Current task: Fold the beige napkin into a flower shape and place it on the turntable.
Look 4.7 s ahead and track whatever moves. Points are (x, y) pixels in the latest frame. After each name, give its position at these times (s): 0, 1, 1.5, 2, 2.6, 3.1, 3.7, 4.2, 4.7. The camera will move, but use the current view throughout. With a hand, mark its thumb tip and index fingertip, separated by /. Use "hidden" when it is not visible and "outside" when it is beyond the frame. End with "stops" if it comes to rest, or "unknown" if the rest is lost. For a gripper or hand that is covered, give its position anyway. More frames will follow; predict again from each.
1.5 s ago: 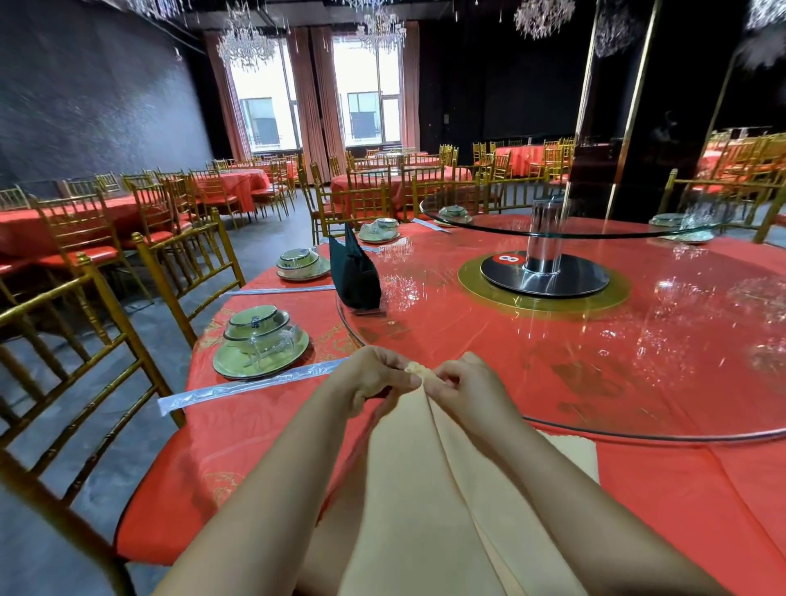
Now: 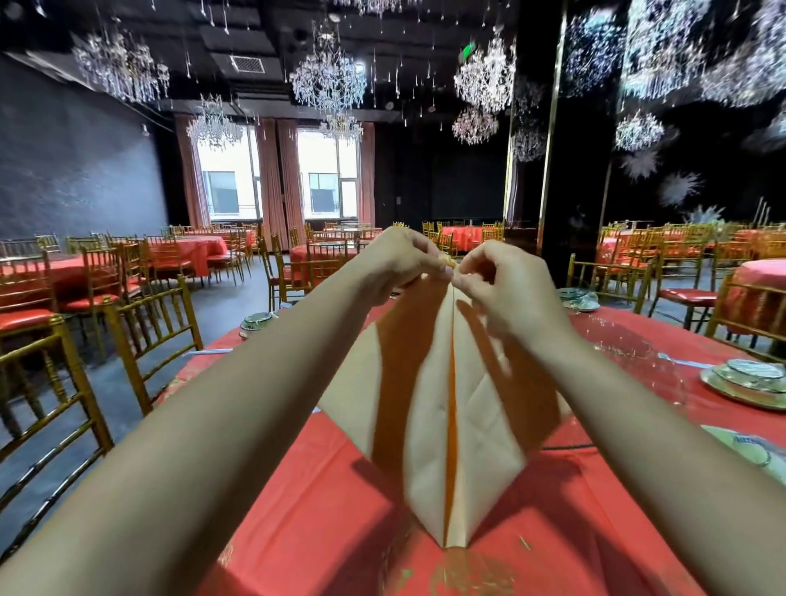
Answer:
beige cloth napkin: (448, 393) (488, 366) (509, 357) (480, 476) (469, 485) (458, 485) (455, 492) (468, 487) (470, 485)
right hand: (452, 270)/(459, 264) (462, 254)/(462, 247) (483, 219)/(489, 234) (490, 348)/(492, 347) (478, 376)/(482, 383) (473, 390)/(479, 398) (471, 401)/(471, 381) (516, 516)/(518, 471) (453, 495)/(452, 476)

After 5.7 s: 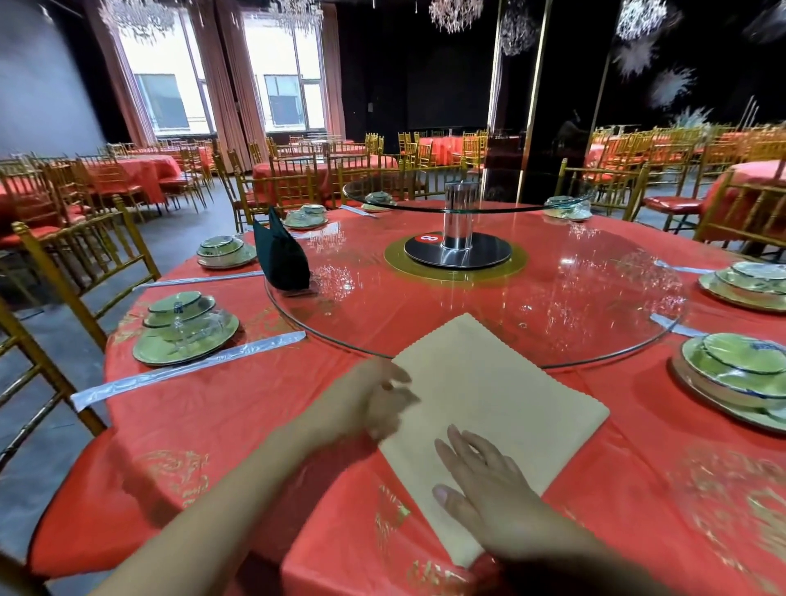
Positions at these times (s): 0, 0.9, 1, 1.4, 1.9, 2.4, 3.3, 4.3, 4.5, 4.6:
beige cloth napkin: (476, 415) (468, 417) (470, 418) (476, 442) (468, 434) (466, 435) (471, 443) stops
left hand: (400, 396)/(403, 380) (392, 437)/(409, 434) (389, 441)/(406, 432) (392, 449)/(403, 460) (399, 410)/(386, 426) (410, 418)/(403, 396) (485, 421)/(467, 379) (488, 438)/(474, 385) (488, 437)/(474, 385) (482, 430)/(472, 386)
right hand: (438, 483)/(436, 426) (548, 471)/(521, 447) (543, 462)/(520, 449) (553, 474)/(556, 492) (536, 416)/(561, 440) (539, 424)/(555, 441) (528, 427)/(559, 443) (554, 447)/(578, 446) (509, 449)/(517, 435) (467, 429)/(458, 412)

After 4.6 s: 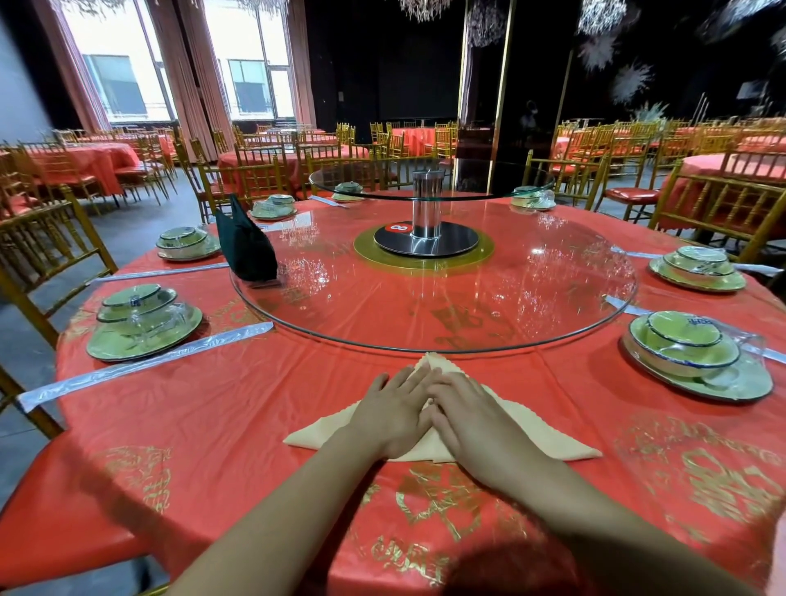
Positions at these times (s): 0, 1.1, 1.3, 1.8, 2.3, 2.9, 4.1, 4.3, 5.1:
left hand: (445, 407)/(438, 368) (339, 440)/(342, 444) (414, 400)/(414, 397) (430, 393)/(432, 374) (426, 397)/(432, 390) (444, 408)/(434, 404) (448, 399)/(441, 365) (446, 380)/(449, 361) (336, 434)/(325, 382)
right hand: (430, 407)/(423, 391) (436, 434)/(423, 379) (433, 432)/(420, 379) (444, 395)/(425, 359) (440, 392)/(424, 350) (447, 390)/(434, 349) (435, 388)/(441, 353) (422, 369)/(420, 344) (417, 402)/(409, 363)

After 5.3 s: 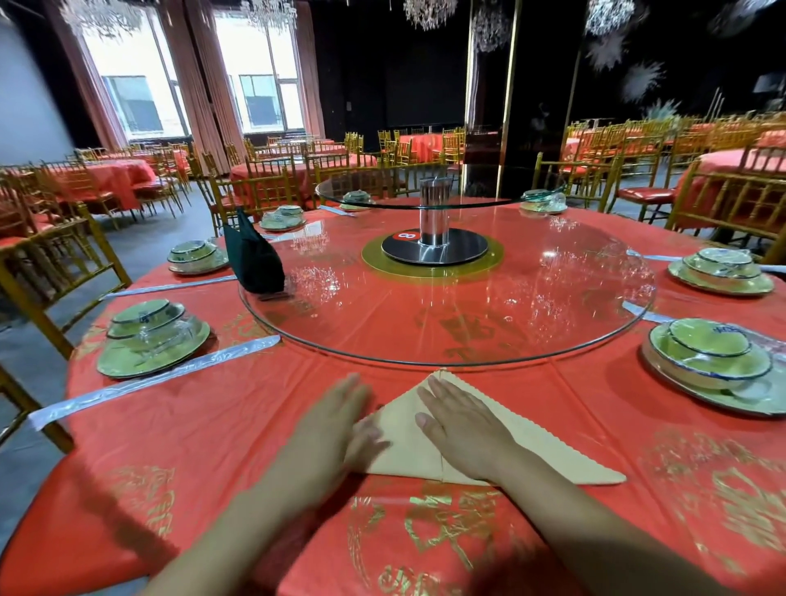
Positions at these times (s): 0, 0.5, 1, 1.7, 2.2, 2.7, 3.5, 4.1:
beige cloth napkin: (445, 440) (450, 438) (445, 435) (425, 434) (420, 433) stops
left hand: (386, 424)/(375, 382) (464, 430)/(458, 421) (511, 471)/(501, 424) (453, 391)/(460, 386) (438, 425)/(458, 394) (416, 443)/(419, 442) (443, 506)/(442, 468) (433, 520)/(423, 472)
right hand: (412, 410)/(417, 378) (534, 451)/(550, 430) (542, 459)/(576, 456) (467, 483)/(455, 457) (436, 483)/(440, 463) (441, 466)/(436, 452) (460, 454)/(450, 389) (443, 439)/(460, 384)

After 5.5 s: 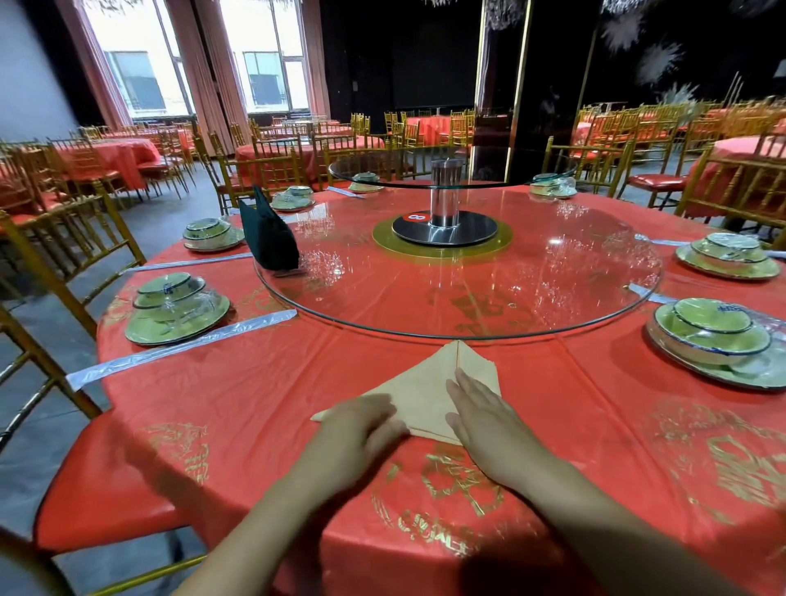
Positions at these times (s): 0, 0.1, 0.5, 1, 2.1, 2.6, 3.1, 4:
beige cloth napkin: (432, 396) (431, 396) (432, 394) (440, 389) (455, 393) (460, 398) stops
left hand: (416, 427)/(400, 419) (379, 407)/(344, 399) (371, 413)/(334, 404) (400, 412)/(394, 410) (438, 426)/(447, 405) (458, 417)/(445, 412) (429, 414)/(436, 399) (460, 392)/(470, 387)
right hand: (444, 408)/(442, 369) (446, 405)/(443, 363) (443, 419)/(420, 408) (450, 461)/(424, 437) (468, 408)/(468, 400) (470, 394)/(451, 372) (472, 400)/(466, 384) (482, 416)/(466, 406)

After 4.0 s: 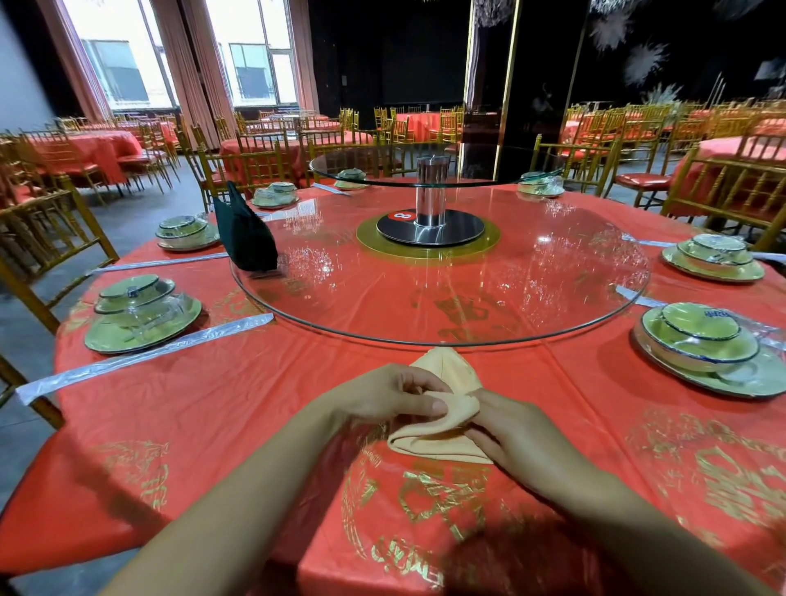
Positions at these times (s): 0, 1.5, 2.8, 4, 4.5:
left hand: (441, 405)/(452, 399) (439, 416)/(437, 392) (441, 415)/(454, 415) (460, 406)/(462, 412) (479, 413)/(450, 389)
right hand: (464, 430)/(448, 419) (444, 437)/(425, 431) (467, 403)/(454, 395) (457, 385)/(452, 382) (489, 407)/(489, 400)

